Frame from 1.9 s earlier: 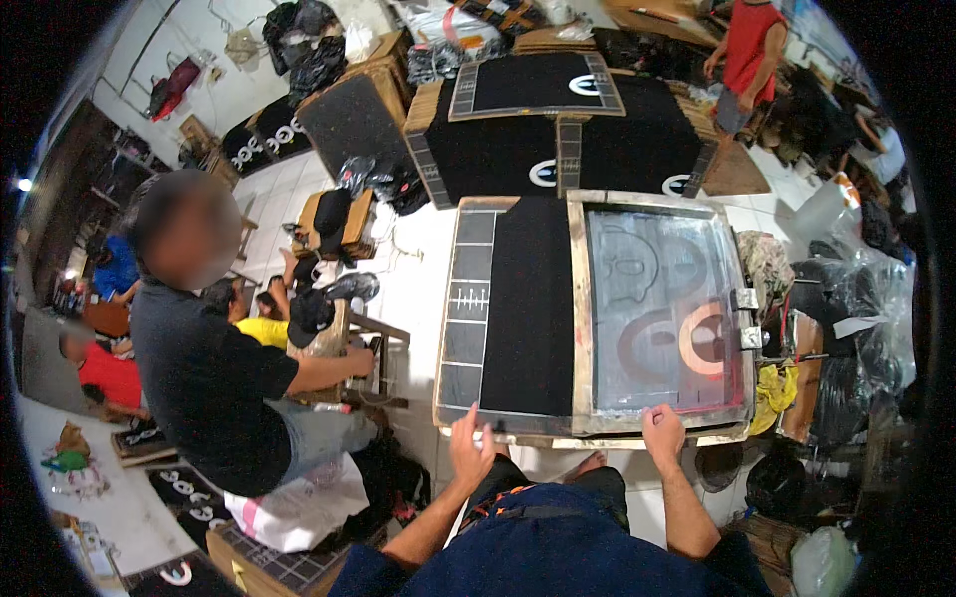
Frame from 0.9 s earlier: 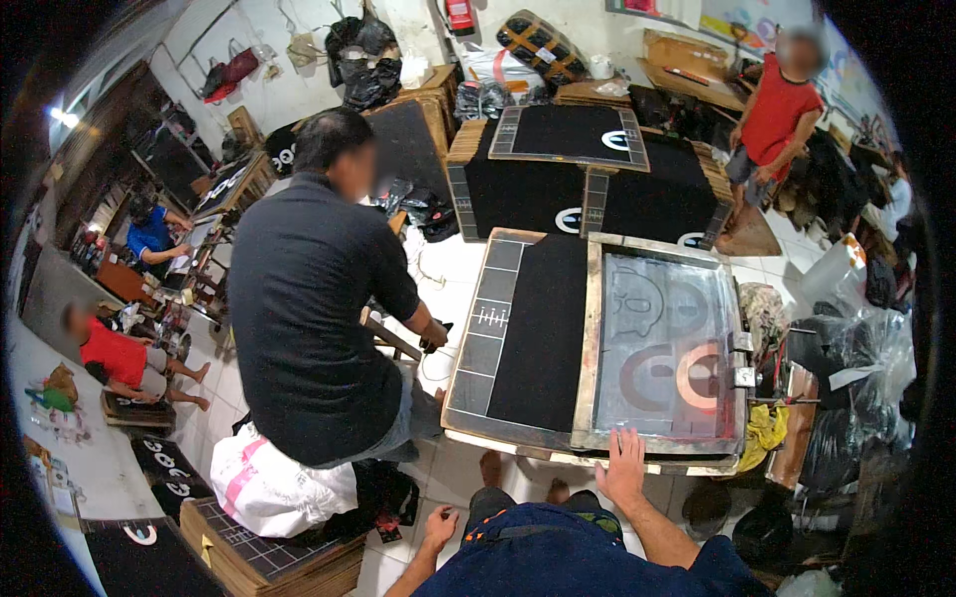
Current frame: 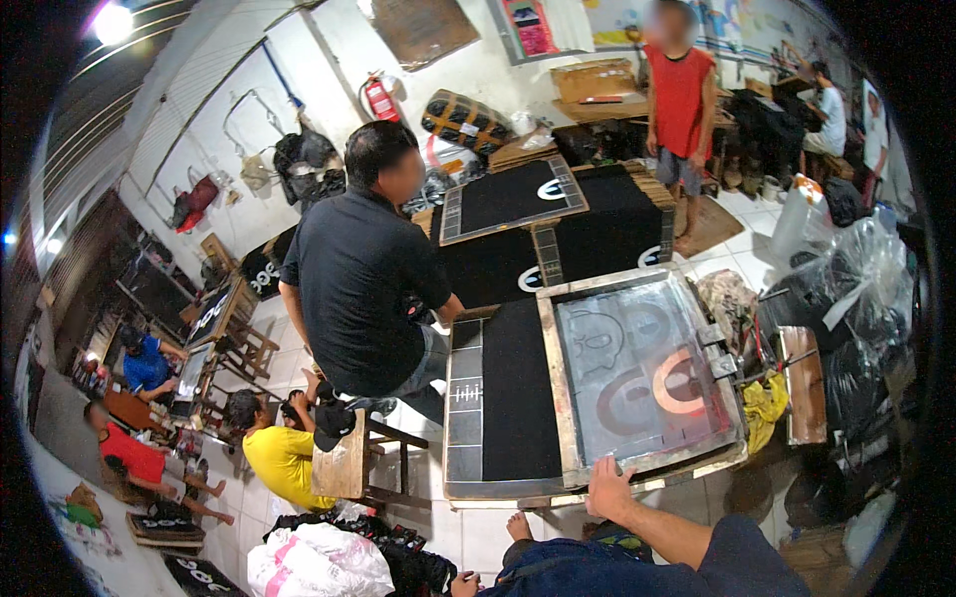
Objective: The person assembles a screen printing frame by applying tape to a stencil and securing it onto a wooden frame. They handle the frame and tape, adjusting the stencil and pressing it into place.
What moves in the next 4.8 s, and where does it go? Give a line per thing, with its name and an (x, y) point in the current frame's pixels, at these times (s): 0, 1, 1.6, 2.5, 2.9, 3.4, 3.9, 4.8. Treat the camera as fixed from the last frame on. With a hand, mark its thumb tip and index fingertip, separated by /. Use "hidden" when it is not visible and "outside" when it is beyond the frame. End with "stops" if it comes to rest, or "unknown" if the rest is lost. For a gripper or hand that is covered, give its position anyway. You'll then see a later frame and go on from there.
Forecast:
board with black printed fabric: (523, 397) (523, 397) (523, 397) (505, 400) (368, 539) outside outside hidden
wooden screen printing frame: (639, 370) (639, 370) (639, 370) (652, 337) (654, 360) (620, 386) stops
left hand: (472, 570)/(467, 569) (474, 574)/(475, 576) (426, 498)/(431, 504) (387, 475)/(398, 481) outside unknown
right hand: (588, 501)/(601, 463) (566, 484)/(578, 466) (564, 456)/(586, 437) (591, 422)/(620, 404) (591, 432)/(608, 412) (476, 443)/(484, 416) outside unknown

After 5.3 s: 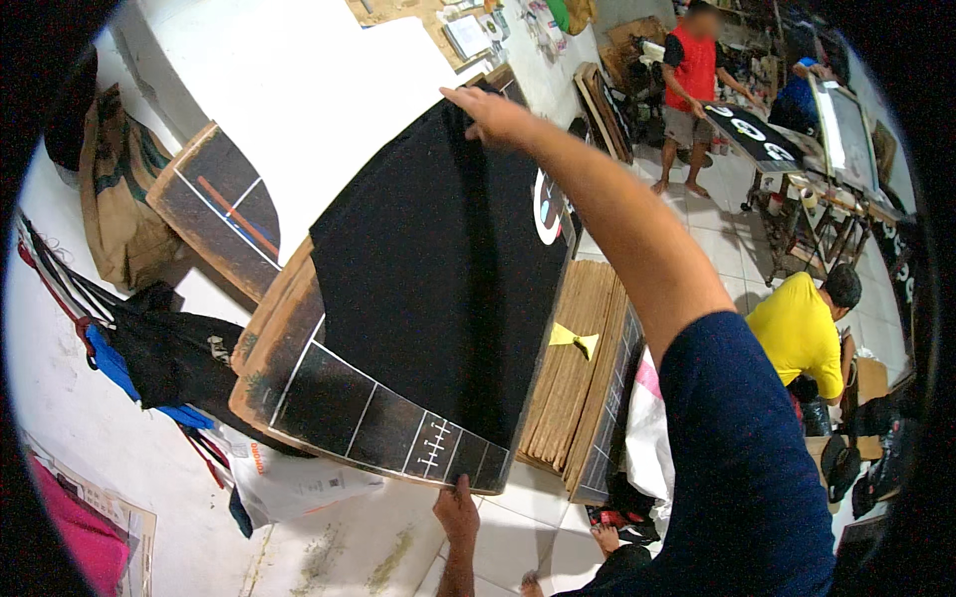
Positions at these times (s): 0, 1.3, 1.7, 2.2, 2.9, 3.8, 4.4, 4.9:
left hand: (461, 478)/(461, 484) (685, 531)/(682, 533) (720, 539)/(716, 539) (777, 488)/(772, 489) (748, 577)/(748, 568) (597, 559)/(593, 551) (548, 542)/(542, 539) (633, 521)/(629, 519)
right hand: (471, 132)/(437, 87) outside outside outside outside outside outside (756, 562)/(759, 561)

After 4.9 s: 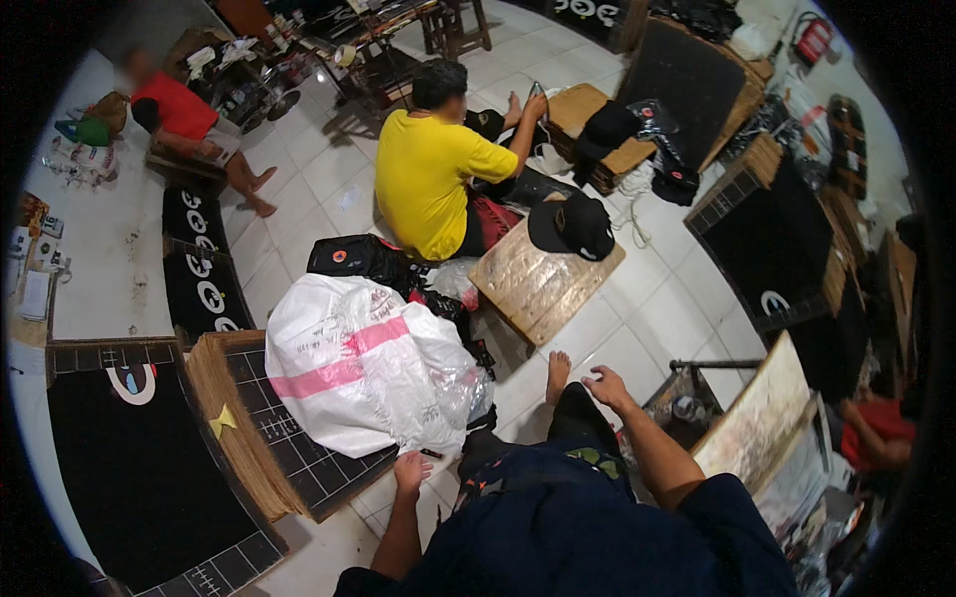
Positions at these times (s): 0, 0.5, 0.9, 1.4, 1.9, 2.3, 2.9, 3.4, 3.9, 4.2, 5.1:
roll of clear packing tape: hidden hidden (342, 56) (342, 56) (351, 51) (336, 52) (333, 122) (700, 372) (782, 526) (756, 588) outside
left hand: (420, 455)/(420, 454) (444, 435)/(441, 435) (355, 359)/(332, 360) (377, 381)/(339, 379) (374, 406)/(343, 406) (354, 421)/(335, 423) (361, 141)/(350, 132) (644, 322)/(639, 323) (757, 423)/(749, 424) (751, 504)/(743, 503) (782, 514)/(768, 521)
right hand: (581, 381)/(590, 372) (543, 301)/(548, 286) (485, 190)/(493, 185) (385, 88)/(381, 63) (370, 61)/(356, 52) (357, 52)/(355, 47) (404, 158)/(394, 155) (658, 399)/(665, 381) (737, 513)/(761, 493) (724, 581)/(745, 563) outside/(773, 574)

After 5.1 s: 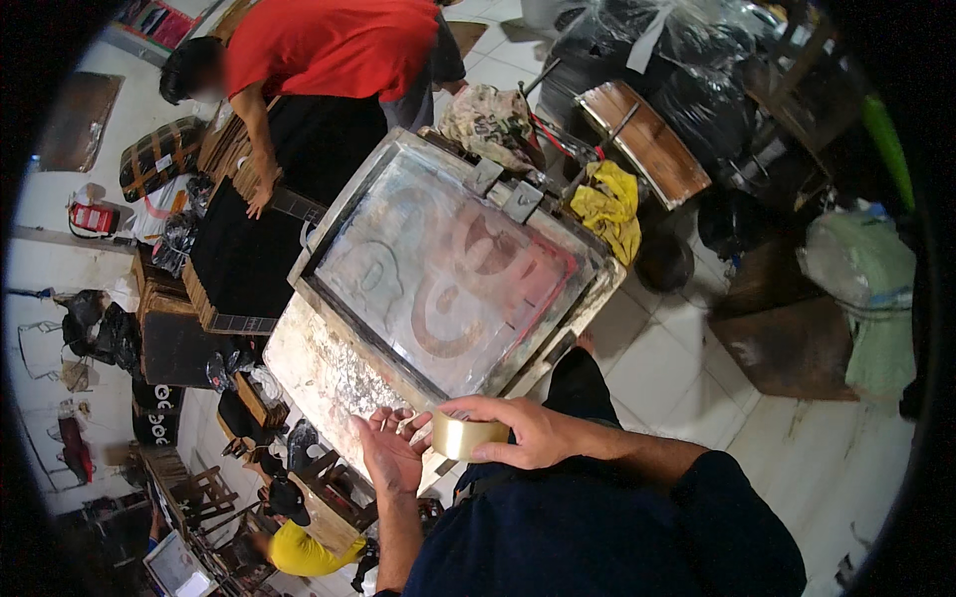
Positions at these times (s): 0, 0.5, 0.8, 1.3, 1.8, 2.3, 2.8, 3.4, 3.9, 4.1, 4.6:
roll of clear packing tape: (468, 434) (533, 395) (567, 428) (652, 462) (617, 356) (578, 304) (528, 244) (529, 304) (478, 323) (473, 308) (549, 388)
left hand: (359, 414)/(386, 410) (435, 443)/(440, 439) (471, 488)/(474, 484) (554, 509)/(555, 509) (557, 454)/(558, 455) (544, 415)/(546, 420) (492, 337)/(495, 340) (459, 369)/(461, 373) (434, 298)/(428, 302) (419, 269)/(413, 272) (393, 245)/(388, 247)
right hand: (479, 455)/(441, 405) (551, 418)/(490, 400) (587, 447)/(517, 441) (668, 469)/(610, 477) (646, 367)/(586, 377) (610, 304)/(552, 321) (557, 245)/(508, 253) (561, 320)/(508, 303) (490, 344)/(478, 302) (477, 327)/(478, 281) (533, 373)/(541, 365)

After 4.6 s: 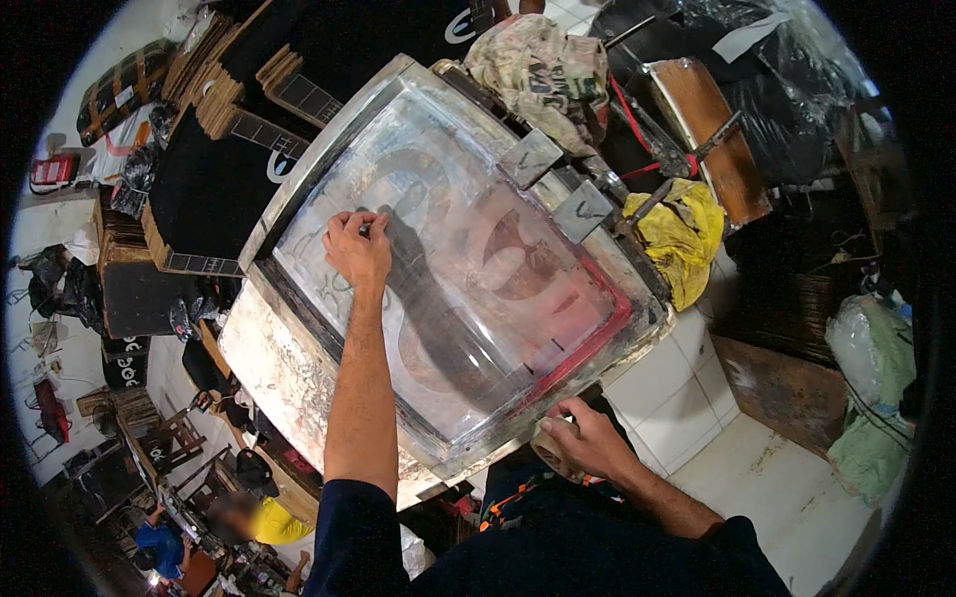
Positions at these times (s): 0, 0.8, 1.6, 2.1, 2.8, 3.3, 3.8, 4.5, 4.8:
roll of clear packing tape: (560, 446) outside (399, 375) stops
strip of clear tape: hidden hidden hidden (440, 319) (447, 291) stops
left hand: (380, 217)/(373, 219) outside (170, 446)/(168, 432) (319, 242)/(316, 229) (364, 209)/(359, 206) (369, 207)/(348, 191) (368, 213)/(341, 192) (369, 213)/(330, 189) (370, 213)/(330, 189)

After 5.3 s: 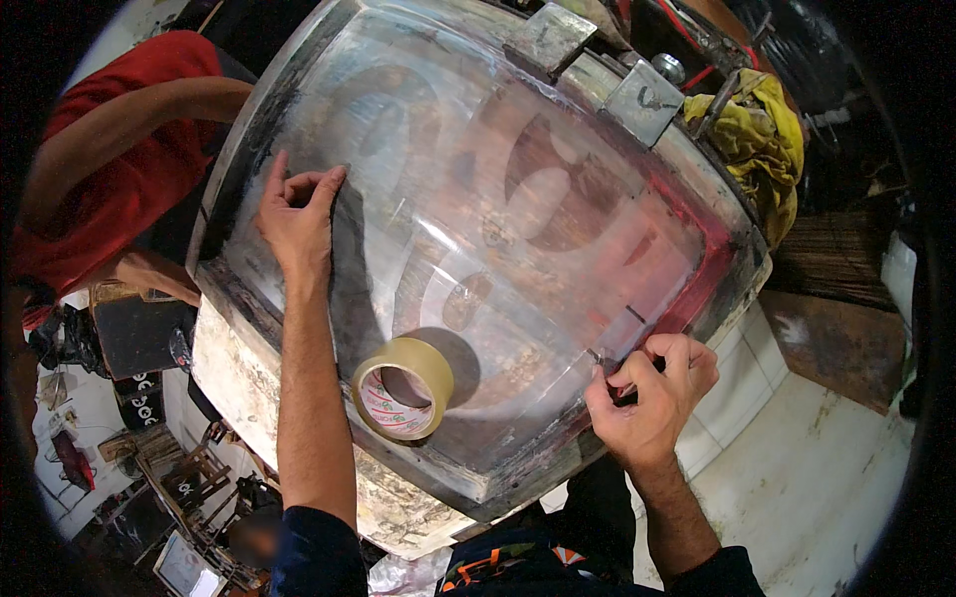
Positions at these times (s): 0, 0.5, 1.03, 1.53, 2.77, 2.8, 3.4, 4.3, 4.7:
roll of clear packing tape: (402, 388) (402, 388) (402, 388) (402, 388) (748, 91) (754, 81) hidden outside (518, 370)
strip of clear tape: (460, 264) (466, 269) (472, 277) (455, 288) hidden hidden hidden hidden hidden
left hand: (340, 168)/(287, 151) (392, 231)/(351, 173) (544, 414)/(542, 319) (483, 503)/(502, 484) (592, 362)/(487, 306) (591, 359)/(484, 303) unknown
right hand: (606, 376)/(627, 391) (601, 376)/(618, 386) (598, 373)/(617, 384) (507, 430)/(474, 409) (810, 137)/(779, 115) (824, 130)/(786, 108) unknown

